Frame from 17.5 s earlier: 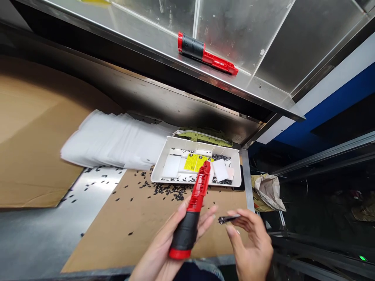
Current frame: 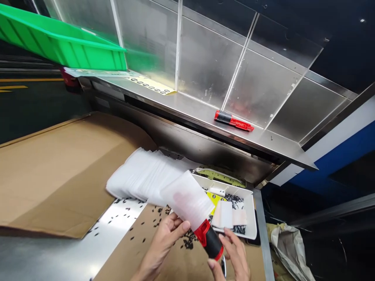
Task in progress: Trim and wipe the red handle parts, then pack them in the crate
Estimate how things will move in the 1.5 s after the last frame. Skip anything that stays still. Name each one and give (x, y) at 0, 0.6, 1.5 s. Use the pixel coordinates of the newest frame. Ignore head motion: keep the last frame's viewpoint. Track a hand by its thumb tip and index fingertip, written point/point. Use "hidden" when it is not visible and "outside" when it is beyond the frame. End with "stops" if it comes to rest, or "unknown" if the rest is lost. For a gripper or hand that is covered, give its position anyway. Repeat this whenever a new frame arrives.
red and black handle part: (200, 226) (182, 249) outside
white foam sleeve: (187, 200) (171, 234) outside
left hand: (191, 217)/(192, 209) (171, 276)/(189, 253) outside
right hand: (214, 258)/(219, 239) (204, 280)/(210, 257) outside

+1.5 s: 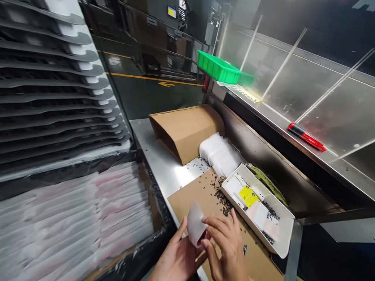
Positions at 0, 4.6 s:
red and black handle part: (197, 229) (117, 182)
white foam sleeve: (196, 223) (117, 181)
left hand: (194, 218)/(204, 224) (122, 263)/(130, 238)
right hand: (206, 239)/(200, 232) (125, 185)/(132, 180)

